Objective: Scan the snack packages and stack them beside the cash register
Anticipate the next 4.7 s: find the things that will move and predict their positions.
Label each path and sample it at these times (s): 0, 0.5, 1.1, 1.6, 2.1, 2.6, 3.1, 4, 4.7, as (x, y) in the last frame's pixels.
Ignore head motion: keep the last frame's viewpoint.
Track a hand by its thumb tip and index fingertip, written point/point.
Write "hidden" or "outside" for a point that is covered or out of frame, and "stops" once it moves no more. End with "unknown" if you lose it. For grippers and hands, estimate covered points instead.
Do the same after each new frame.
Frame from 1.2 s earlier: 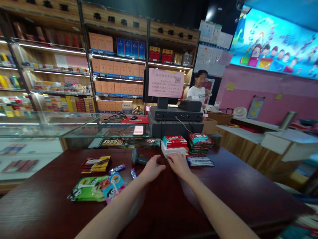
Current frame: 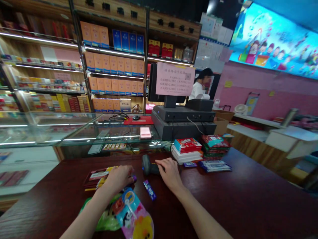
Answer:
purple candy stick pack: (131, 179) (134, 172) (147, 168) (150, 169) (152, 169) (152, 166) (151, 165) (151, 165) (135, 159)
left hand: (131, 178)/(132, 175) (132, 173)/(135, 172) (146, 169)/(150, 161) (148, 170)/(150, 155) (146, 174)/(151, 162) (144, 172)/(147, 161) (145, 171)/(145, 161) (143, 169)/(144, 165) (128, 161)/(128, 158)
right hand: (160, 164)/(155, 162) (161, 163)/(156, 160) (159, 168)/(154, 158) (156, 172)/(152, 166) (156, 170)/(154, 168) (159, 166)/(158, 163) (160, 166)/(158, 163) (159, 167)/(157, 165) (160, 170)/(156, 159)

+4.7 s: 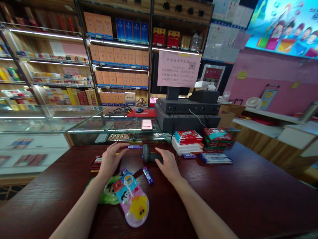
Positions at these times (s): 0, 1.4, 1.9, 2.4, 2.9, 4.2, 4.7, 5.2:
purple candy stick pack: (134, 147) (129, 146) (129, 146) (130, 146) (131, 146) (152, 153) (167, 156) (175, 158)
dark gray handheld barcode scanner: (151, 156) (145, 163) (145, 163) (145, 163) (152, 157) stops
left hand: (127, 149)/(128, 146) (122, 149)/(123, 145) (122, 149)/(124, 146) (122, 149)/(124, 145) (123, 148)/(125, 145) (145, 155)/(145, 151) (160, 158)/(159, 154) (168, 159)/(166, 155)
right hand: (158, 159)/(155, 149) (152, 171)/(148, 153) (152, 172)/(148, 154) (153, 171)/(148, 153) (156, 164)/(152, 152) (162, 158)/(160, 146) (177, 161)/(174, 150) (185, 163)/(182, 152)

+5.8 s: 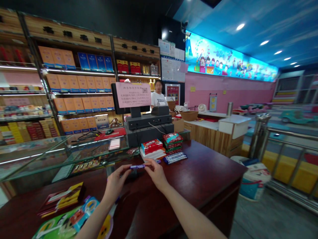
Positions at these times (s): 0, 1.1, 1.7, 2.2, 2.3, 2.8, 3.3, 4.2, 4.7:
purple candy stick pack: (138, 167) (147, 170) (157, 169) (157, 166) (158, 166) (157, 164) stops
left hand: (130, 170)/(132, 167) (141, 173)/(140, 173) (151, 177)/(153, 172) (155, 176)/(154, 170) (155, 176)/(154, 170) (154, 175)/(153, 167) (155, 175)/(153, 167) (148, 176)/(149, 167) (138, 172)/(140, 163)
right hand: (146, 168)/(144, 160) (155, 169)/(154, 168) (163, 167)/(160, 164) (165, 169)/(159, 161) (165, 168)/(159, 159) (164, 168)/(160, 157) (164, 168)/(160, 157) (164, 168)/(159, 158) (159, 168)/(153, 159)

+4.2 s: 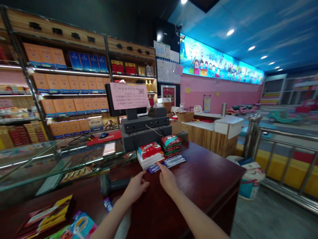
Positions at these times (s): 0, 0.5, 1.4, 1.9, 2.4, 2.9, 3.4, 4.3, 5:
purple candy stick pack: (108, 205) (108, 205) (108, 205) (108, 205) (108, 206) (108, 205) (110, 195) (108, 192) (111, 188)
left hand: (147, 184)/(147, 173) (136, 180)/(138, 169) (99, 186)/(107, 180) (93, 194)/(99, 187) (94, 196)/(99, 192) (94, 199)/(100, 193) (101, 203)/(103, 190) (102, 203)/(105, 190) (99, 198)/(103, 189)
right hand: (163, 173)/(157, 162) (158, 173)/(151, 164) (135, 180)/(127, 172) (111, 204)/(108, 194) (107, 216)/(106, 198) (114, 206)/(108, 195) (113, 196)/(109, 187) (117, 192)/(112, 184) (120, 186)/(118, 178)

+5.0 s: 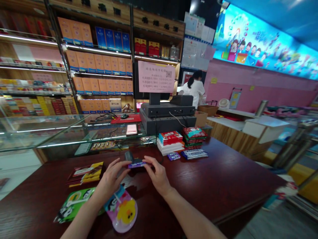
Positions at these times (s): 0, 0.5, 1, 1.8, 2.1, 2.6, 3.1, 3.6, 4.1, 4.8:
purple candy stick pack: (137, 165) (137, 165) (136, 165) (136, 165) (135, 164) (128, 159) (123, 156) (123, 155) (122, 155) (120, 154)
left hand: (128, 171)/(131, 164) (128, 170)/(130, 165) (129, 172)/(131, 163) (129, 173)/(132, 163) (128, 171)/(130, 163) (122, 166)/(123, 158) (117, 165)/(118, 155) (117, 165)/(118, 155) (117, 164)/(117, 155) (115, 161)/(116, 155)
right hand: (146, 165)/(144, 158) (146, 166)/(144, 159) (146, 165)/(143, 163) (146, 166)/(142, 165) (145, 167)/(142, 161) (151, 166)/(146, 154) (149, 169)/(145, 156) (146, 172)/(142, 159) (146, 172)/(141, 160) (140, 169)/(138, 156)

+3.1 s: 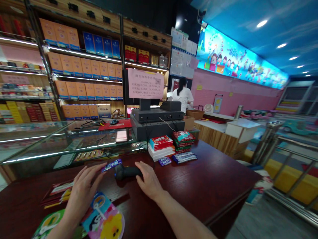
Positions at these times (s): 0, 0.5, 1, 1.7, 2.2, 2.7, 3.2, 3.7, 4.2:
purple candy stick pack: (111, 165) (111, 165) (110, 164) (108, 164) (106, 163) (104, 163) (101, 163) stops
dark gray handheld barcode scanner: (126, 172) (126, 172) (126, 172) (119, 172) (123, 173) (130, 164) (120, 172) (117, 178) (121, 178)
left hand: (104, 176)/(106, 165) (104, 176)/(105, 165) (104, 175)/(105, 165) (102, 172)/(103, 165) (101, 172)/(101, 164) (98, 172)/(97, 165) (94, 170)/(95, 164) stops
right hand: (139, 178)/(135, 163) (136, 180)/(132, 167) (136, 180)/(131, 168) (130, 178)/(128, 164) (133, 180)/(129, 164) (136, 173)/(133, 157) (134, 179)/(129, 160) (131, 185)/(125, 165) (131, 185)/(126, 165)

